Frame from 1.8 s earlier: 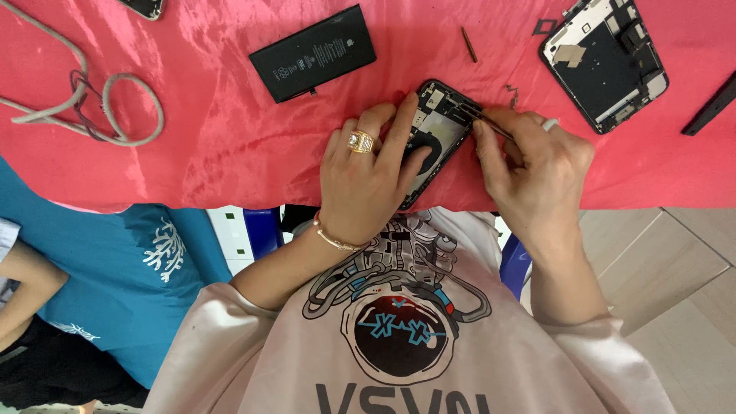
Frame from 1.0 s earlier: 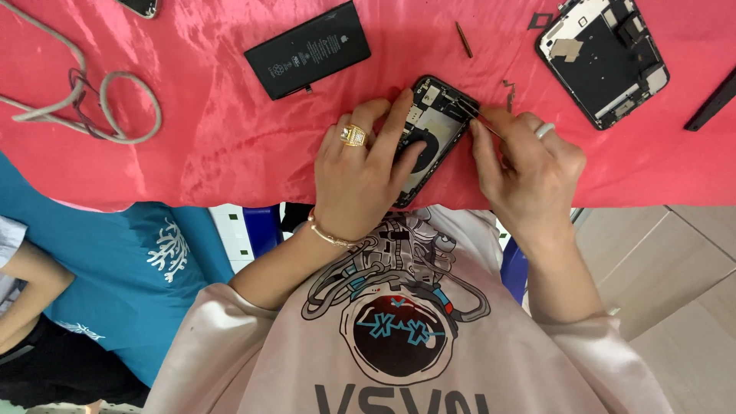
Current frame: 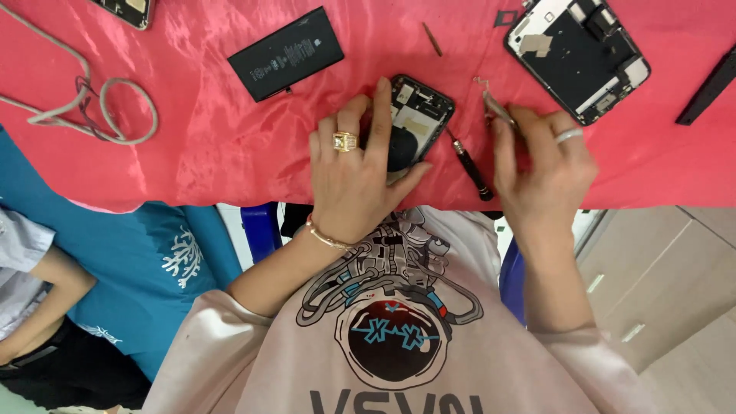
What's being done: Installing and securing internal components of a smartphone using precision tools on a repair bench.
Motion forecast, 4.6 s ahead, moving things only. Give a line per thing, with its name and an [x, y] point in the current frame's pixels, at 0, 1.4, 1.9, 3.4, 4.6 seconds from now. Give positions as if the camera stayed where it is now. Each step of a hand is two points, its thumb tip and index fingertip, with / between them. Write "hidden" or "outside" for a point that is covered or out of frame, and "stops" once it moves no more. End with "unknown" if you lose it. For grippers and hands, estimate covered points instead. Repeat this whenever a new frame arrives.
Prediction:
metal tweezers: [504, 116] [526, 178] stops
black precision screwdriver: [469, 168] [487, 140] [472, 144] [478, 150] [478, 149]
right hand: [505, 117]/[512, 108] [484, 145]/[481, 141] [463, 145]/[468, 134] [474, 149]/[471, 139] [472, 144]/[472, 136]

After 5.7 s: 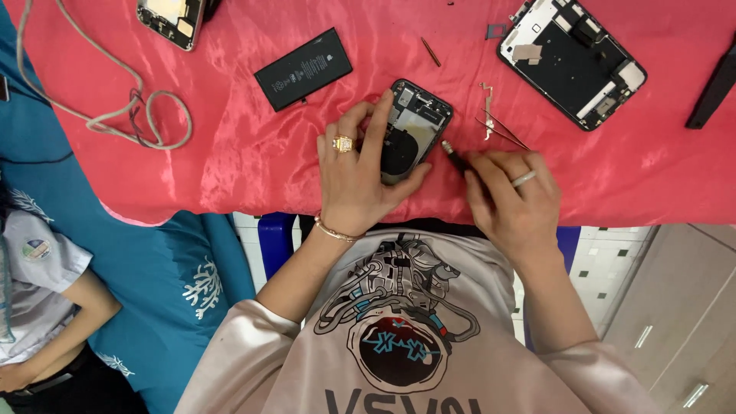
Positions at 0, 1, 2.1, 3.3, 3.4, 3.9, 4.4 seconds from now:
metal tweezers: [506, 132] [448, 123] [428, 108] [443, 112] [445, 111] [432, 113] [433, 113]
black precision screwdriver: [460, 164] [448, 180] stops
left hand: [428, 161]/[386, 95] [428, 158]/[383, 97] [425, 162]/[375, 108] [440, 164]/[382, 105] stops
right hand: [471, 165]/[473, 156] [447, 128]/[455, 123] [435, 115]/[434, 117] [452, 117]/[452, 114] [451, 114]/[453, 111] [437, 121]/[441, 110] [441, 120]/[443, 110]

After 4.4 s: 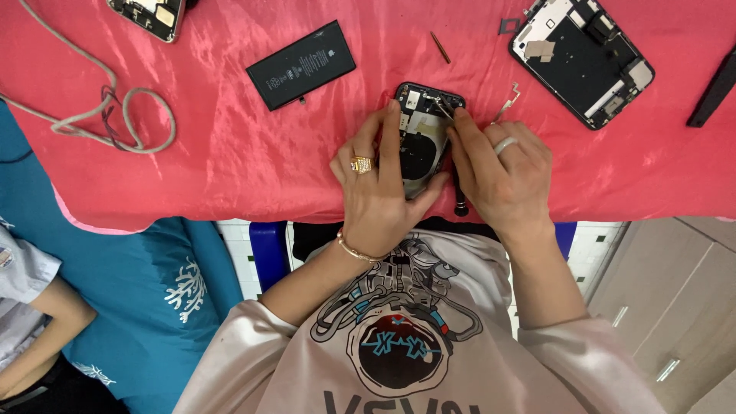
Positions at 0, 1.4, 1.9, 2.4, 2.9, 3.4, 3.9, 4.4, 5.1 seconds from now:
open smartphone chassis: [422, 140] [425, 139] [420, 136] [415, 135] [413, 138] [423, 128] [391, 170] [410, 117] [391, 110]
metal tweezers: [450, 116] [470, 118] [509, 118] [484, 115] [483, 174] [495, 182] [442, 197] [470, 208] [479, 106]
black precision screwdriver: [459, 190] [459, 190] [459, 190] [459, 190] [471, 171] [490, 184] [449, 201] [472, 214] hidden
left hand: [449, 169]/[393, 109] [452, 166]/[397, 107] [439, 172]/[392, 107] [432, 172]/[404, 113] [422, 170]/[407, 117] [428, 166]/[423, 95] [404, 204]/[371, 143] [407, 151]/[406, 86] [395, 151]/[387, 82]
right hand: [455, 122]/[459, 112] [475, 124]/[479, 113] [517, 128]/[511, 108] [485, 126]/[493, 108] [470, 180]/[477, 172] [487, 193]/[493, 187] [446, 203]/[454, 191] [470, 217]/[474, 214] [481, 114]/[485, 86]

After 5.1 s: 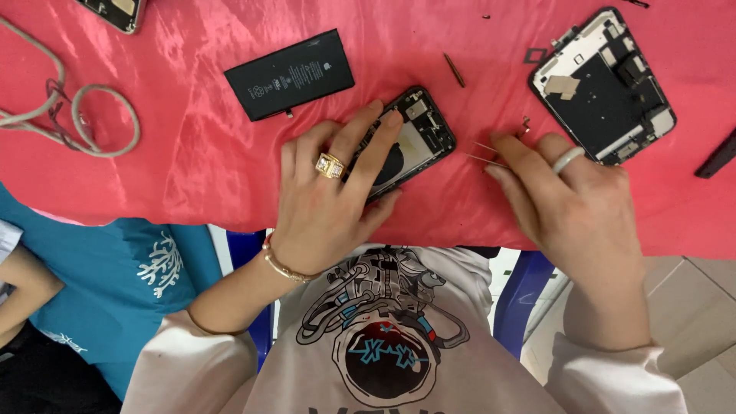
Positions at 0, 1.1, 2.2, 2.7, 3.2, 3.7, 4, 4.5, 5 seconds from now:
metal tweezers: [492, 156] [448, 130] [453, 136] [453, 132] [454, 135] [480, 139] [465, 148] [461, 147] [457, 145]
left hand: [394, 186]/[393, 121] [381, 165]/[395, 113] [381, 171]/[395, 114] [380, 169]/[396, 117] [381, 171]/[397, 119] [376, 172]/[397, 122] [379, 177]/[399, 123] stops
right hand: [493, 165]/[502, 135] [496, 116]/[468, 126] [482, 126]/[474, 139] [478, 124]/[473, 133] [465, 130]/[472, 133] [484, 140]/[495, 132] [467, 150]/[479, 147] [465, 147]/[470, 142] [463, 148]/[466, 136]

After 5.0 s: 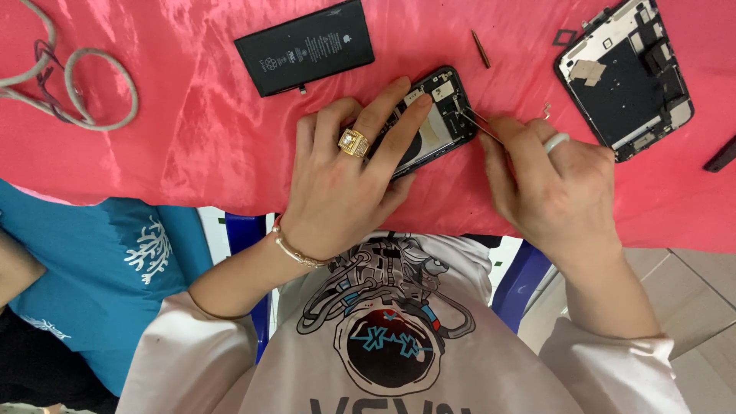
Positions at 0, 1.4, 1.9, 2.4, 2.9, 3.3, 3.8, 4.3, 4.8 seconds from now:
metal tweezers: [483, 127] [485, 125] [484, 124] [487, 124] [486, 124] [486, 121] [490, 130] [514, 140] [503, 141]
left hand: [394, 164]/[423, 101] [396, 163]/[422, 101] [396, 161]/[423, 100] [392, 162]/[421, 100] [398, 161]/[420, 101] [395, 163]/[423, 100] [400, 164]/[422, 101] [400, 167]/[422, 101] [409, 168]/[423, 101]
right hand: [490, 130]/[493, 117] [491, 130]/[490, 133] [488, 130]/[488, 133] [491, 130]/[490, 140] [490, 129]/[488, 140] [491, 125]/[486, 134] [483, 129]/[490, 123] [498, 129]/[505, 139] [507, 145]/[503, 122]

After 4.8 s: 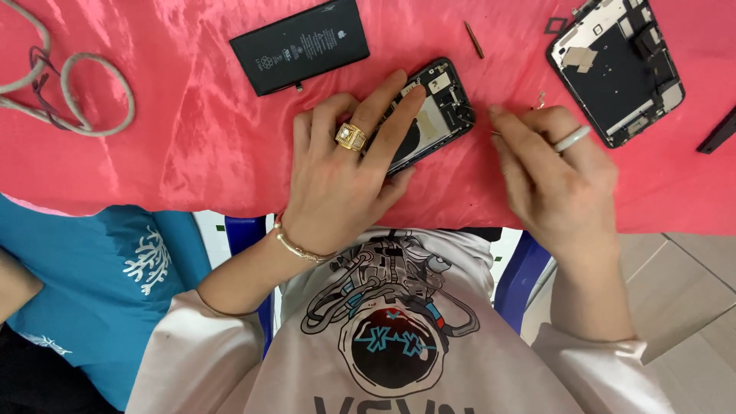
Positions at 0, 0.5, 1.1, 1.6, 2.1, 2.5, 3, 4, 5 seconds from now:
open smartphone chassis: [415, 121] [415, 120] [415, 121] [422, 130] [433, 139] [425, 139] [420, 140] [437, 158] [410, 121]
metal tweezers: [497, 131] [487, 123] [504, 116] [512, 130] [522, 142] [521, 145] [522, 146] [541, 145] [475, 176]
left hand: [405, 163]/[417, 94] [405, 163]/[417, 94] [405, 165]/[417, 94] [434, 163]/[416, 97] [427, 167]/[440, 112] [420, 164]/[436, 115] [418, 164]/[428, 113] [436, 183]/[435, 136] [421, 155]/[409, 94]
right hand: [501, 134]/[496, 112] [501, 126]/[496, 103] [516, 121]/[511, 109] [522, 137]/[529, 126] [532, 153]/[536, 138] [533, 158]/[538, 142] [531, 156]/[535, 139] [553, 164]/[552, 151] [459, 185]/[491, 161]

